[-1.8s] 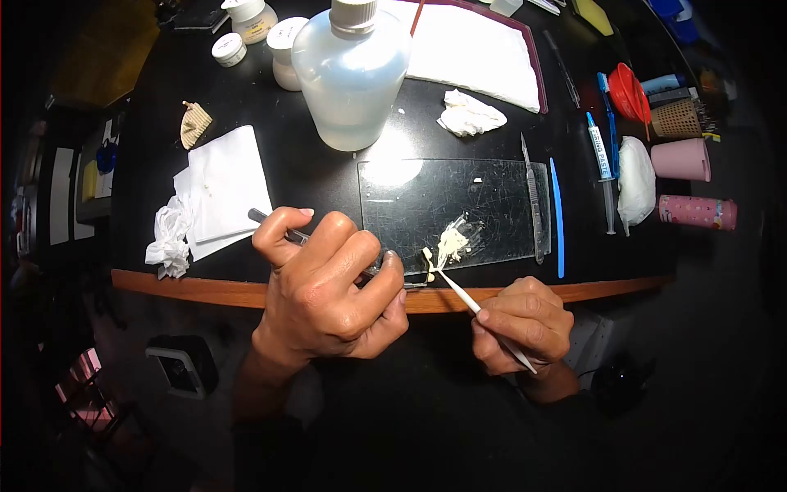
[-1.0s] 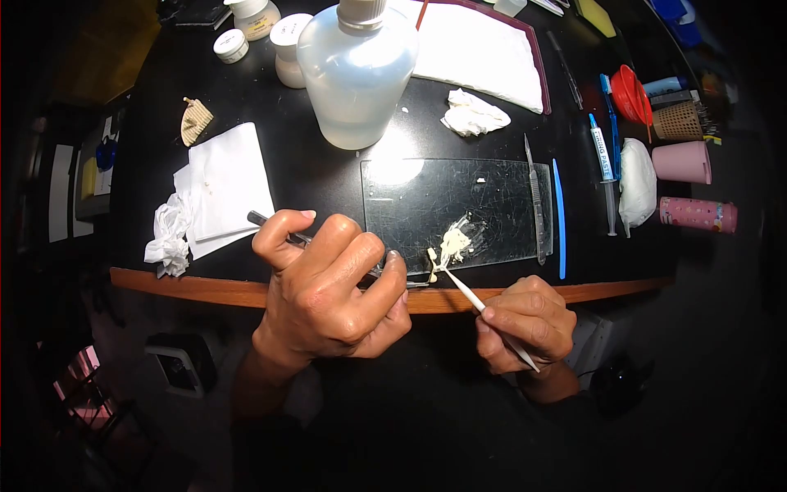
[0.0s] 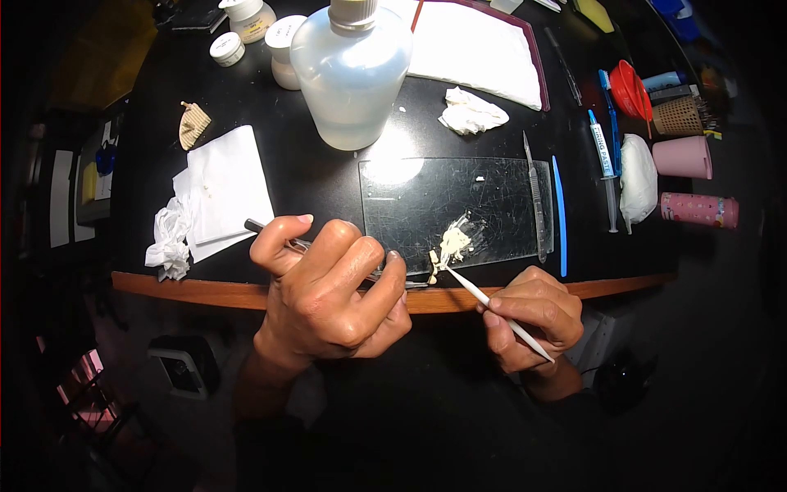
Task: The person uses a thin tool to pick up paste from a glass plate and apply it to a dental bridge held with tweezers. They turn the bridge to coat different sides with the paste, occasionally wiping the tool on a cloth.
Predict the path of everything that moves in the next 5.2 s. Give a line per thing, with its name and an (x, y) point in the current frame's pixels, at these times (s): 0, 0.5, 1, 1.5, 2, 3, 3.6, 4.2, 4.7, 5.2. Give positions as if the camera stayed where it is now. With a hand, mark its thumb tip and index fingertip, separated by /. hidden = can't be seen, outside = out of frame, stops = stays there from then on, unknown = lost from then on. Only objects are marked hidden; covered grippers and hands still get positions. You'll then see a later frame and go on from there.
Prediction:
metal tweezers: (332, 258) (335, 256) (335, 253) (335, 252) (331, 257) (334, 254) (334, 253) (333, 254) (333, 254) (333, 289)
small dental bridge: (434, 267) (432, 265) (431, 265) (431, 265) (429, 262) (429, 265) (430, 265) (430, 265) (430, 265) (423, 284)
left hand: (393, 294)/(394, 266) (392, 296)/(393, 266) (389, 298)/(390, 268) (389, 297)/(390, 269) (390, 289)/(385, 271) (389, 296)/(387, 266) (389, 297)/(389, 267) (389, 297)/(389, 269) (390, 296)/(390, 268) (395, 313)/(395, 267)
right hand: (484, 308)/(489, 303) (472, 318)/(480, 314) (470, 322)/(476, 318) (472, 322)/(478, 320) (492, 301)/(493, 295) (467, 325)/(476, 320) (465, 332)/(474, 323) (465, 324)/(475, 316) (464, 323)/(473, 314) (495, 303)/(502, 299)

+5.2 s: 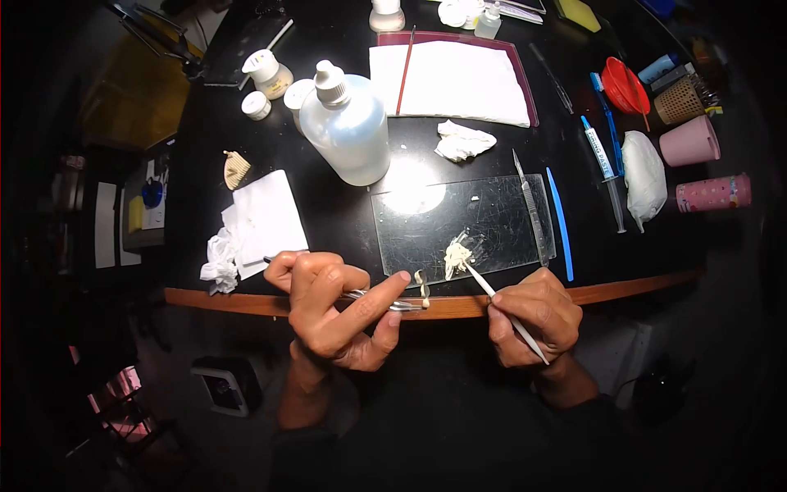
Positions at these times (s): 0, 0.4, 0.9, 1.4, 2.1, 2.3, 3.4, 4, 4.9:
thin white applicator tool: (507, 311) (517, 306) (506, 309) (512, 308) (515, 311) (521, 315) (506, 332) (497, 341) (497, 343)
metal tweezers: (350, 293) (390, 358) (390, 329) (391, 329) (388, 330) (385, 331) (395, 355) (390, 361) (391, 362)
small dental bridge: (423, 288) (409, 352) (422, 302) (427, 303) (431, 307) (434, 304) (429, 330) (421, 339) (420, 340)
left hand: (400, 312)/(400, 275) (424, 348)/(418, 324) (423, 323)/(423, 304) (424, 326)/(425, 305) (426, 328)/(427, 307) (426, 330)/(428, 308) (417, 360)/(416, 340) (406, 371)/(410, 346) (405, 372)/(410, 345)
right hand: (495, 305)/(496, 299) (508, 298)/(510, 294) (498, 297)/(496, 294) (504, 296)/(501, 293) (505, 305)/(506, 300) (510, 312)/(513, 311) (495, 340)/(496, 338) (488, 356)/(487, 350) (486, 361)/(485, 351)

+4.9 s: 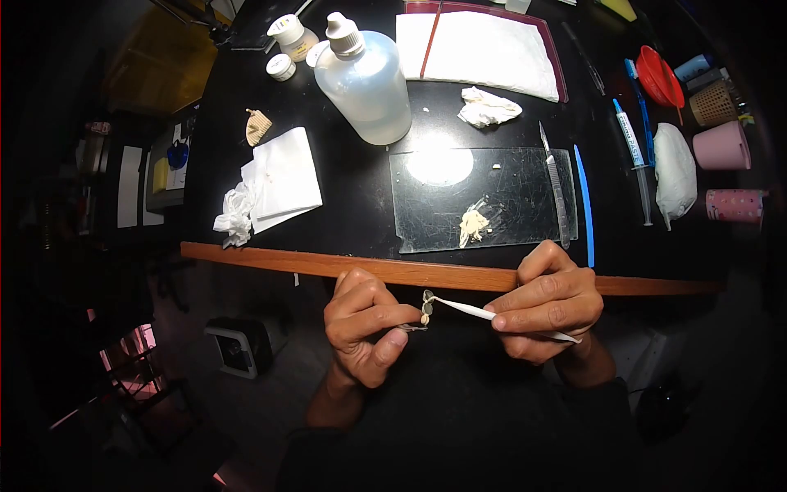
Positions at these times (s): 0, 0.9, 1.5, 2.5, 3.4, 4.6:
thin white applicator tool: (505, 320) (505, 322) (544, 286) (527, 277) (508, 295) (500, 292)
metal tweezers: (393, 327) (394, 327) (380, 309) (382, 288) (387, 285) (389, 285)
small dental bridge: (427, 307) (427, 308) (442, 289) (435, 242) stops
left hand: (406, 339)/(416, 313) (410, 338)/(416, 313) (415, 321)/(424, 296) (424, 283)/(424, 254) stops
right hand: (491, 338)/(491, 326) (490, 338)/(490, 327) (537, 285)/(537, 282) (520, 267)/(516, 260) (495, 299)/(496, 288) (490, 293)/(488, 283)

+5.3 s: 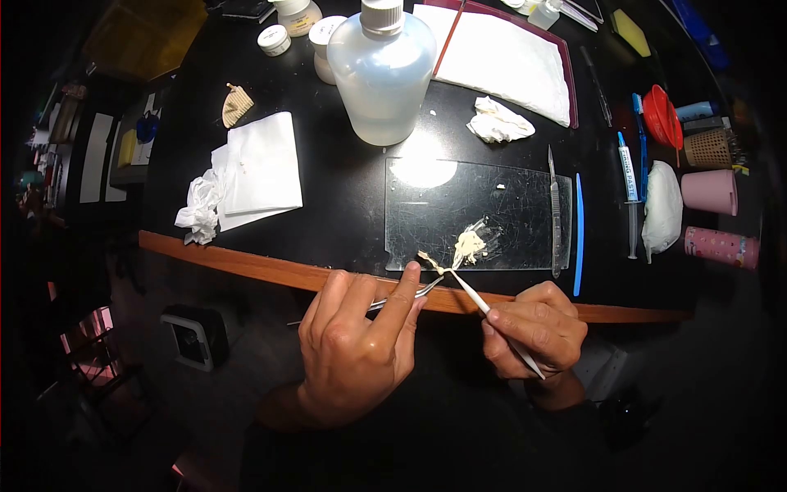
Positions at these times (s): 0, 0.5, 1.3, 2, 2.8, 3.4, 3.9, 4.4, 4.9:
thin white applicator tool: (498, 322) (496, 321) (513, 312) (498, 324) (495, 325) (505, 325) (516, 320) (522, 314) (531, 316)
small dental bridge: (432, 262) (432, 261) (430, 262) (432, 263) (434, 265) (438, 275) (439, 281) (436, 282) (434, 277)
left hand: (409, 297)/(416, 268) (410, 298)/(415, 268) (415, 301)/(416, 268) (416, 302)/(417, 268) (411, 303)/(419, 267) (411, 306)/(422, 270) (412, 312)/(424, 278) stops
right hand: (484, 321)/(487, 313) (483, 318)/(486, 309) (501, 303)/(503, 298) (483, 324)/(487, 317) (480, 328)/(483, 318) (494, 327)/(495, 322) (504, 317)/(503, 313) (508, 314)/(506, 308) (516, 310)/(517, 305)

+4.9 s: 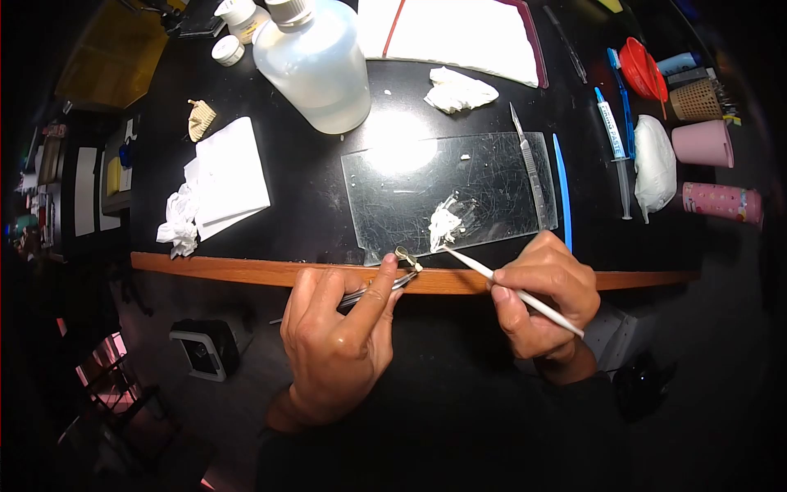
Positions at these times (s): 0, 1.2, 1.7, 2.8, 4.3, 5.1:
thin white applicator tool: (514, 289) (484, 302) (483, 303) (507, 284) (492, 313) (493, 313)
metal tweezers: (348, 299) (343, 295) (343, 295) (354, 300) (361, 309) (362, 311)
left hand: (393, 297)/(396, 258) (388, 287)/(387, 257) (387, 289)/(388, 257) (400, 296)/(393, 273) (403, 300)/(400, 276) (400, 300)/(400, 277)
right hand: (498, 284)/(496, 278) (464, 304)/(461, 297) (466, 307)/(464, 299) (498, 276)/(501, 274) (472, 311)/(481, 313) (478, 308)/(485, 311)

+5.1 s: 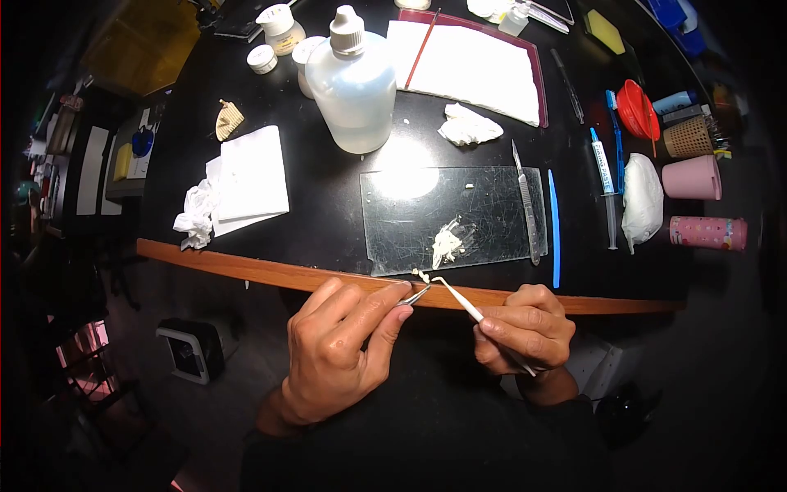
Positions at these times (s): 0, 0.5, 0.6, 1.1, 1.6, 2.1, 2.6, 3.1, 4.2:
thin white applicator tool: (487, 325) (495, 303) (491, 305) (472, 346) (465, 345) stops
metal tweezers: (369, 315) (379, 352) (374, 346) (371, 336) (370, 337) (371, 339) (374, 341) stops
small dental bridge: (421, 276) (410, 319) (406, 316) (403, 310) stops
left hand: (404, 309)/(407, 287) (400, 349)/(402, 342) (392, 344)/(398, 340) (373, 332)/(400, 329) (371, 330)/(400, 325) (375, 332)/(402, 328) (385, 338)/(401, 332) (387, 337)/(403, 334) (393, 341)/(407, 335)
right hand: (473, 321)/(480, 321) (485, 291)/(484, 288) (486, 293)/(483, 289) (457, 347)/(465, 345) (447, 345)/(451, 343) (443, 350)/(445, 346) (446, 354)/(448, 354) stops

